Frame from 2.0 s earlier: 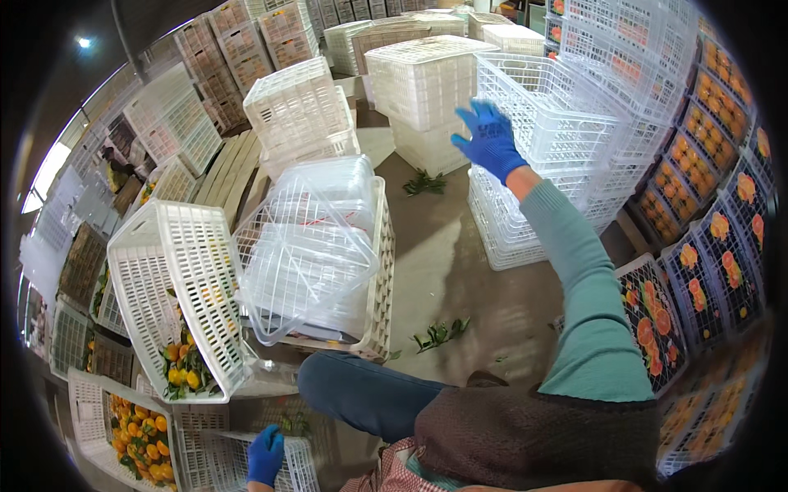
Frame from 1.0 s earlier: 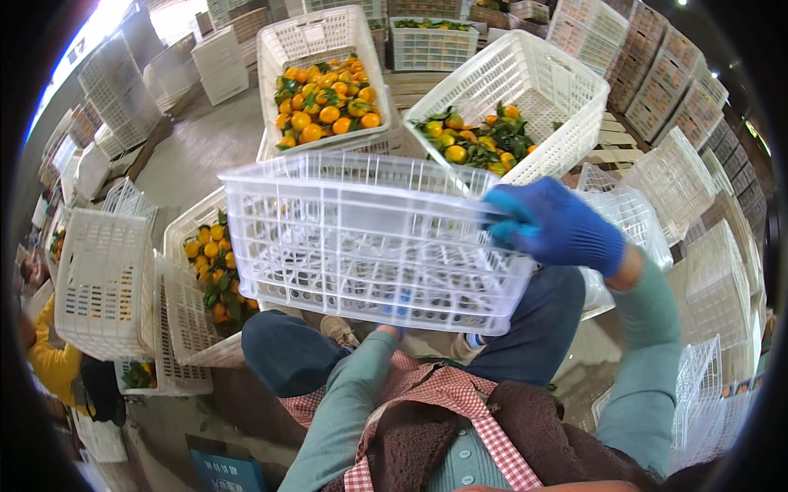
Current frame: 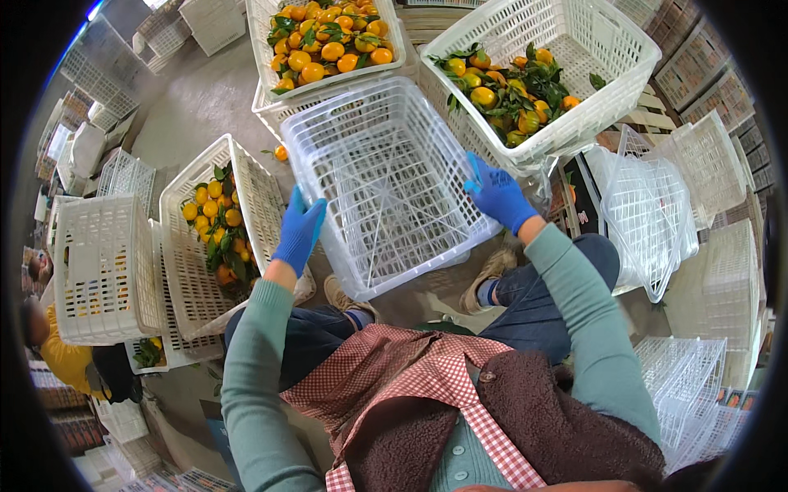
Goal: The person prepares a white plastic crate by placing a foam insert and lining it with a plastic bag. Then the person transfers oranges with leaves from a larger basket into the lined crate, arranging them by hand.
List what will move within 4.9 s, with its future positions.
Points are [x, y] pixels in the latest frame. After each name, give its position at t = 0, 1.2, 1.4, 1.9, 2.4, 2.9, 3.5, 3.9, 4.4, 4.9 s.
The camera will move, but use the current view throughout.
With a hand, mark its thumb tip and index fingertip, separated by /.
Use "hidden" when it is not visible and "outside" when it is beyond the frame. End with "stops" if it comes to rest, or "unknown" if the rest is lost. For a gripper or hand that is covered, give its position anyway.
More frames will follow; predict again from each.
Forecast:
translucent lattice crate lid: [644, 215] [644, 215] [644, 215] [644, 215] [644, 215] [644, 205] [660, 188] stops
left hand: [322, 201]/[312, 182] [318, 183]/[315, 175] [315, 181]/[314, 177] [316, 181]/[316, 178] [305, 160]/[286, 144] [360, 176]/[363, 157] [387, 199]/[390, 184] [378, 205]/[383, 192] [392, 221]/[396, 208] [397, 231]/[400, 218]
right hand: [469, 183]/[469, 152] [457, 196]/[463, 168] [451, 189]/[458, 161] [454, 186]/[458, 159] [571, 206]/[573, 195] [636, 241]/[637, 232] [580, 190]/[585, 187] [591, 202]/[583, 212] [598, 193]/[582, 213] [593, 192]/[576, 201]

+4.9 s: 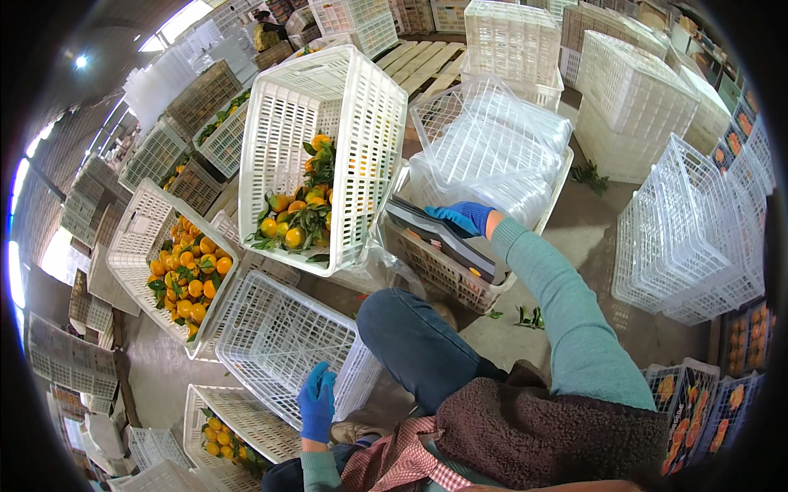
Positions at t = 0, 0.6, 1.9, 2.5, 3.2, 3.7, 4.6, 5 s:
printed liner sheet with white back: hidden [423, 239] [229, 421] [244, 410] [268, 384] [264, 380] [218, 421] [218, 421]
printed liner sheet with white back: hidden hidden hidden hidden [448, 230] [443, 234] [448, 189] [257, 325]
left hand: [327, 378]/[324, 366] [320, 358]/[318, 345] [251, 415]/[255, 410] [260, 403]/[229, 395] [272, 378]/[239, 367] [288, 379]/[265, 362] [351, 377]/[343, 373] [315, 390]/[259, 369]
right hand: [428, 211]/[428, 229] [413, 205]/[426, 201] [319, 429]/[310, 424] [333, 430]/[297, 424] [445, 204]/[451, 213] [442, 208]/[453, 211] [426, 152]/[431, 143] [247, 298]/[246, 279]

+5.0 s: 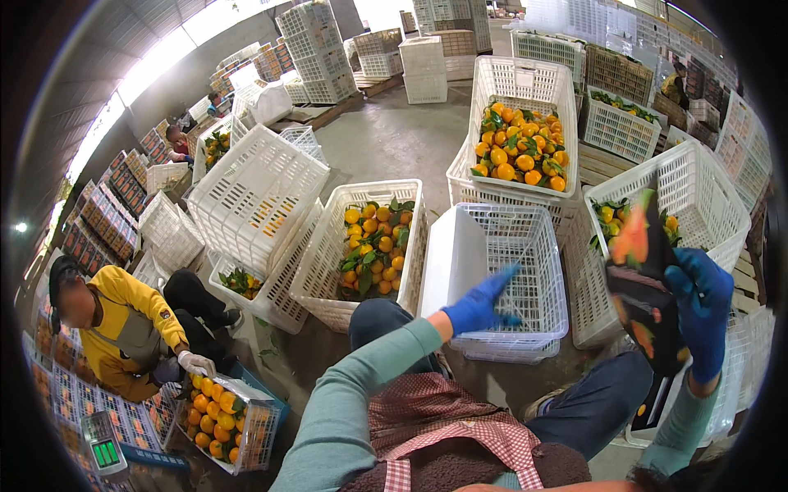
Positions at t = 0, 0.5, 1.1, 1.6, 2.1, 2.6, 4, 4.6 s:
translucent white plastic crate: [502, 277] [502, 277] [502, 277] [502, 277] [502, 277] [502, 277] [523, 281] [525, 286]
printed liner sheet with white back: [453, 264] [453, 264] [453, 264] [453, 264] [453, 264] [453, 264] [489, 262] [483, 265]
printed liner sheet with white back: [643, 280] [515, 266] [530, 271] [551, 274] [552, 281] [544, 283] [563, 286] [564, 282]
left hand: [515, 323]/[516, 263] [467, 263]/[468, 252] [566, 218]/[561, 224] [569, 308]/[559, 272] [567, 356]/[573, 335] [514, 294]/[513, 262] [479, 251]/[472, 252] [478, 249]/[470, 250]
right hand: [670, 271]/[674, 263] [592, 198]/[593, 193] [555, 258]/[561, 231] [589, 296]/[583, 300] [586, 311]/[580, 313] [566, 300]/[578, 287] [566, 297]/[576, 296] [562, 292]/[574, 292]

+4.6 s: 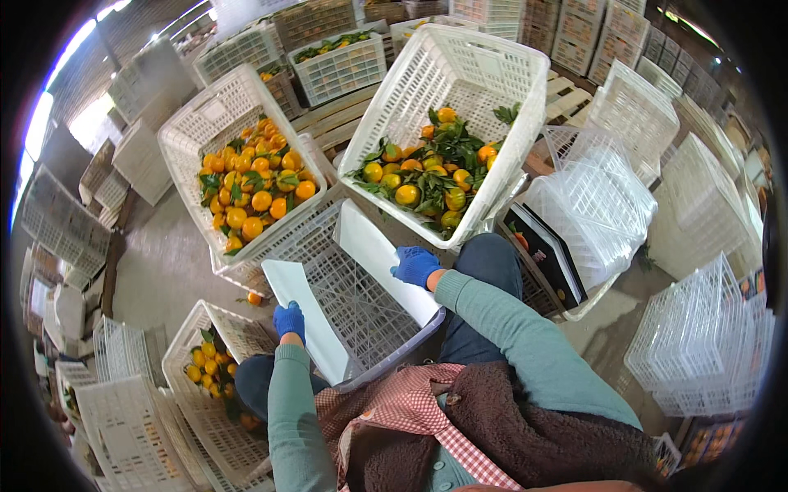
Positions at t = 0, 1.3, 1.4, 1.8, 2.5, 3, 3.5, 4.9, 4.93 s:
clear plastic liner bag: hidden hidden hidden hidden [477, 214] [475, 168] [383, 163] [306, 327] [302, 328]
white basket of leafy greenish oranges: [446, 135] [440, 126] [430, 118] [418, 112] [423, 123] [419, 118] stops
left hand: [294, 300]/[291, 305] [427, 246]/[406, 209] [458, 222]/[433, 188] [420, 206]/[414, 198] [424, 208]/[416, 183] [448, 199]/[425, 168] [254, 162]/[257, 141] [282, 280]/[286, 276] [277, 284]/[281, 282]
right hand: [391, 270]/[402, 256] [465, 220]/[476, 205] [458, 214]/[469, 202] [464, 234]/[471, 227] [468, 184]/[476, 180] [467, 108]/[463, 105] [363, 86]/[356, 78] [292, 279]/[304, 271] [287, 280]/[301, 276]

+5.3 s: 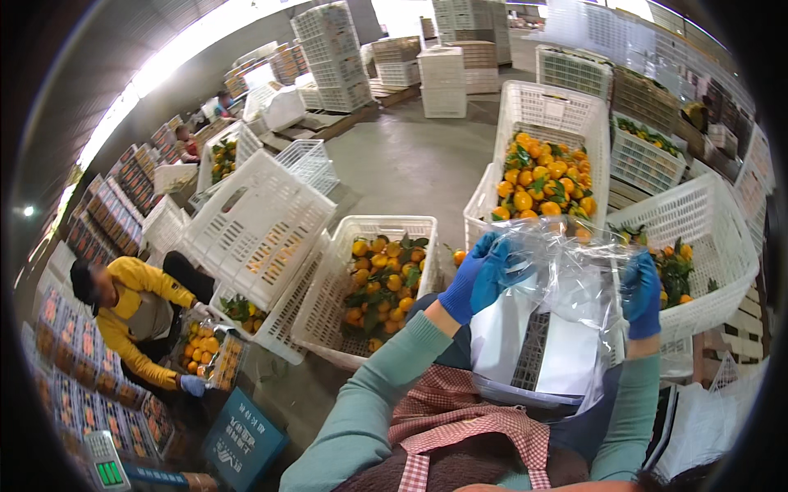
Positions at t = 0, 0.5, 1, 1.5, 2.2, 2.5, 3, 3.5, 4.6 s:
clear plastic liner bag: [554, 295] [560, 307] [534, 342] [542, 325] [528, 321] [524, 323] [526, 316] [550, 308] [526, 334]
left hand: [502, 241]/[507, 234] [465, 238]/[458, 244] [485, 261]/[477, 262] [507, 267]/[513, 261] [498, 248]/[495, 254] [483, 261]/[488, 262] [482, 248]/[473, 252] [516, 340]/[524, 335] [458, 399]/[454, 395]
right hand: [642, 251]/[639, 260] [666, 319]/[668, 323] [599, 327]/[616, 283] [602, 289]/[594, 292] [589, 268]/[589, 273] [586, 274]/[577, 277] [581, 325]/[573, 330] [614, 360]/[618, 352] [542, 422]/[541, 410]

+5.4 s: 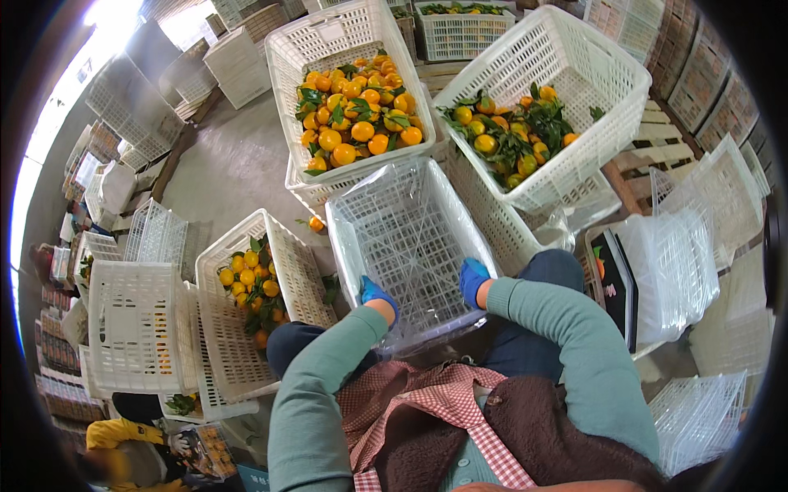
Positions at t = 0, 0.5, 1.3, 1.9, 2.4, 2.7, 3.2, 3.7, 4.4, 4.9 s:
left hand: [383, 328]/[380, 310] [390, 234]/[391, 227] [391, 337]/[392, 323] [457, 330]/[462, 293] [507, 201]/[509, 177] [523, 211]/[524, 176] [372, 226]/[376, 208] [324, 216]/[312, 238] [319, 221]/[305, 215] [316, 366]/[316, 377]
right hand: [470, 292]/[468, 285] [402, 222]/[402, 219] [469, 297]/[469, 294] [489, 165]/[489, 165] [546, 239]/[554, 236] [545, 237]/[552, 231] [494, 194]/[487, 187] [436, 151]/[454, 146] [449, 183]/[473, 185] [462, 186]/[466, 171]

